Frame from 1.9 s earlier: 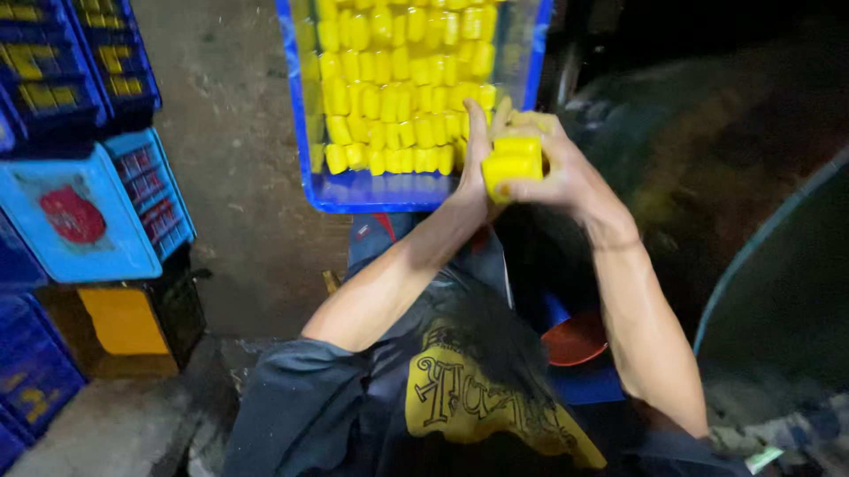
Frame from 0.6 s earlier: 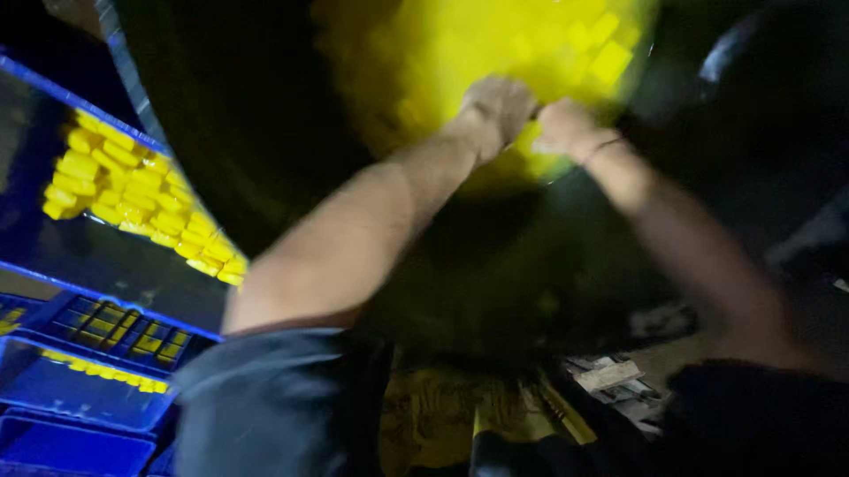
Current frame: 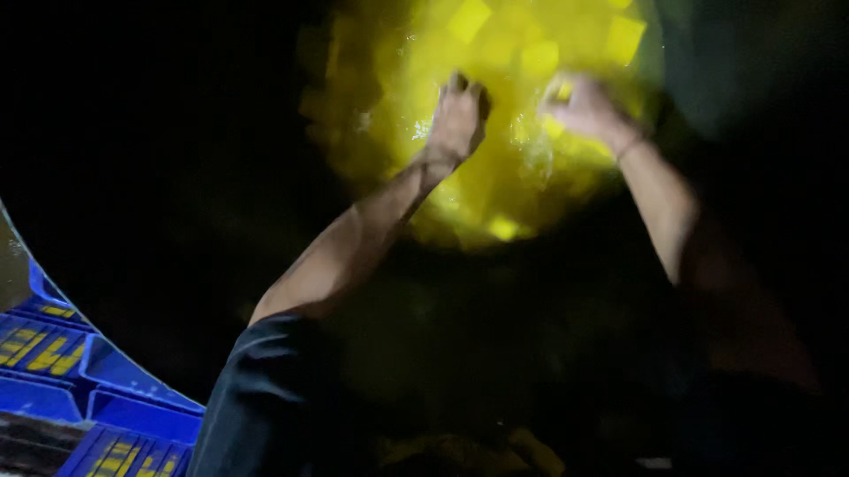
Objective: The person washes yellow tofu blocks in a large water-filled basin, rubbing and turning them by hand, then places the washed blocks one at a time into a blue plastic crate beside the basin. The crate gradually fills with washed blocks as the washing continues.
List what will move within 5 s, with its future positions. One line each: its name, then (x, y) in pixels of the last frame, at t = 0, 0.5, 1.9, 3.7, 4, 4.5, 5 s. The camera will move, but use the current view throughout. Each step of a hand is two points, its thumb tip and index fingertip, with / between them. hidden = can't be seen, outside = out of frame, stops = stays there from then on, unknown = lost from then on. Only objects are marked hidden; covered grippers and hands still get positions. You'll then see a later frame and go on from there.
stack of yellow tofu blocks: (557, 111) (507, 6) (138, 306) hidden hidden hidden hidden
left hand: (488, 102)/(494, 91) (495, 6)/outside (63, 320)/(67, 283) (549, 255)/(592, 220) (480, 226)/(482, 215) (455, 172)/(459, 157) (455, 102)/(461, 79)
right hand: (512, 103)/(518, 97) outside (363, 322)/(344, 279) (504, 230)/(509, 186) (513, 202)/(510, 194) (505, 136)/(510, 132) (468, 3)/outside

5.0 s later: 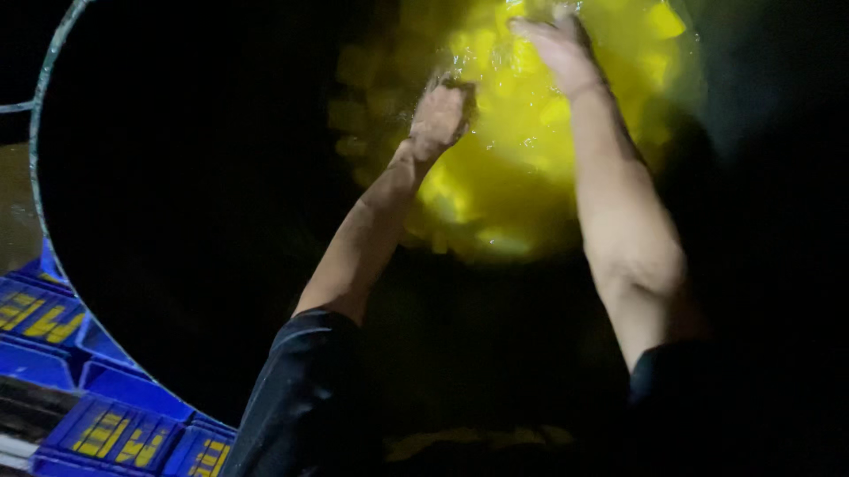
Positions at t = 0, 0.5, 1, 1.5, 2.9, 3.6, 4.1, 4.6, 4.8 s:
handful of yellow tofu blocks: hidden hidden (468, 207) (386, 289) hidden hidden hidden hidden hidden
stack of yellow tofu blocks: hidden hidden hidden hidden hidden hidden (546, 73) (512, 123) (505, 137)
left hand: (473, 103)/(481, 81) (490, 73)/(511, 58) unknown
right hand: (498, 7)/outside (505, 118)/(518, 91) (452, 182)/(463, 166) (369, 310)/(365, 269) (241, 416)/(234, 378) (493, 216)/(491, 202) (513, 79)/(527, 67) (513, 118)/(515, 91) (496, 140)/(514, 115)

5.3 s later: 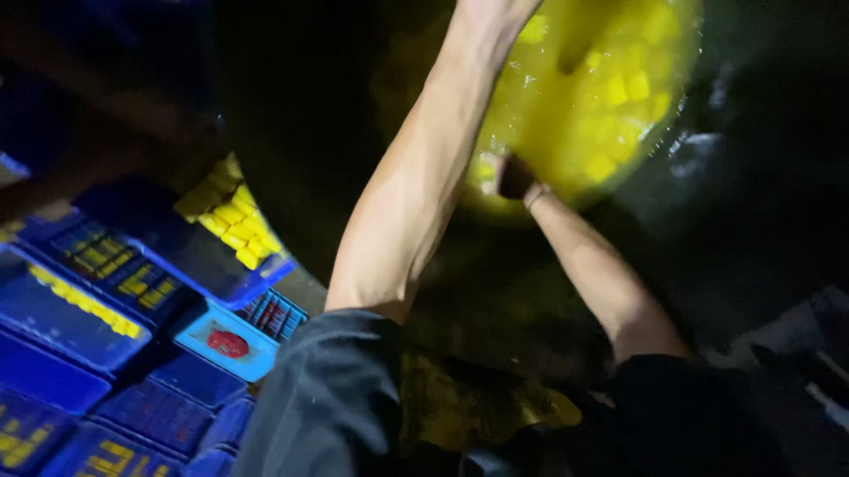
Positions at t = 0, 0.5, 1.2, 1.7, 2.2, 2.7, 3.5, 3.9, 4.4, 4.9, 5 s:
stack of yellow tofu blocks: (417, 67) (208, 85) hidden hidden hidden hidden hidden hidden hidden hidden hidden
handful of yellow tofu blocks: (486, 172) (343, 194) (174, 161) hidden hidden hidden hidden hidden hidden hidden hidden
stack of yellow tofu blocks: hidden hidden hidden hidden hidden hidden (523, 91) (520, 76) (406, 96) (184, 136) (163, 164)
handful of yellow tofu blocks: hidden hidden hidden hidden hidden hidden hidden hidden hidden (379, 222) (299, 283)
right hand: (468, 140)/(474, 132) (339, 225)/(323, 168) (159, 168)/(171, 152) (151, 165)/(160, 135) (519, 163)/(529, 124) (504, 202)/(504, 189) (515, 2)/outside (518, 82)/(525, 54) (509, 141)/(534, 133) (375, 243)/(358, 199) (292, 313)/(282, 254)

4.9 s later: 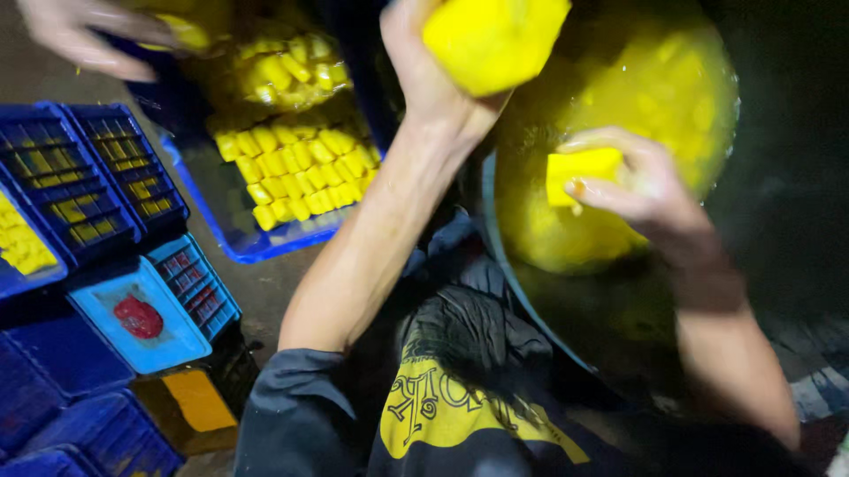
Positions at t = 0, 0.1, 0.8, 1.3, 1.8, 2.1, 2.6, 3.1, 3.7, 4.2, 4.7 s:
stack of yellow tofu blocks: (495, 40) (458, 55) hidden hidden hidden hidden hidden hidden hidden hidden hidden
handful of yellow tofu blocks: (584, 175) (563, 184) (336, 78) (351, 93) hidden hidden hidden hidden hidden hidden hidden
stack of yellow tofu blocks: hidden hidden hidden hidden hidden hidden (627, 201) (625, 176) (622, 146) (548, 121) (430, 82)
left hand: outside (434, 15)/outside (370, 120)/(355, 95) (363, 141)/(356, 113) unknown
right hand: (576, 190)/(566, 153) (541, 209)/(544, 160) (330, 84)/(330, 71) (326, 84)/(342, 41) (661, 214)/(680, 193) (571, 243)/(578, 238) (611, 191)/(609, 187) (620, 117)/(635, 110) (630, 140)/(648, 124) (527, 207)/(537, 209) (542, 218)/(536, 176)

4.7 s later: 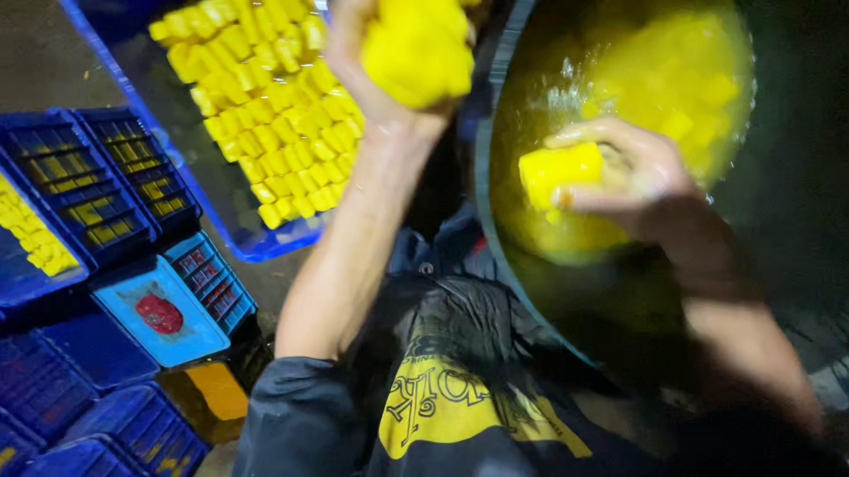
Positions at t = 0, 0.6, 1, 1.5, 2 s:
handful of yellow tofu blocks: (561, 175) (339, 174) (363, 175) hidden hidden
left hand: (367, 16)/outside (284, 147)/(347, 127) (348, 152)/(366, 161) (719, 198)/(748, 181) (517, 239)/(520, 227)
right hand: (556, 204)/(547, 155) (327, 189)/(339, 154) (338, 193)/(359, 158) (638, 204)/(651, 188) (546, 232)/(552, 219)

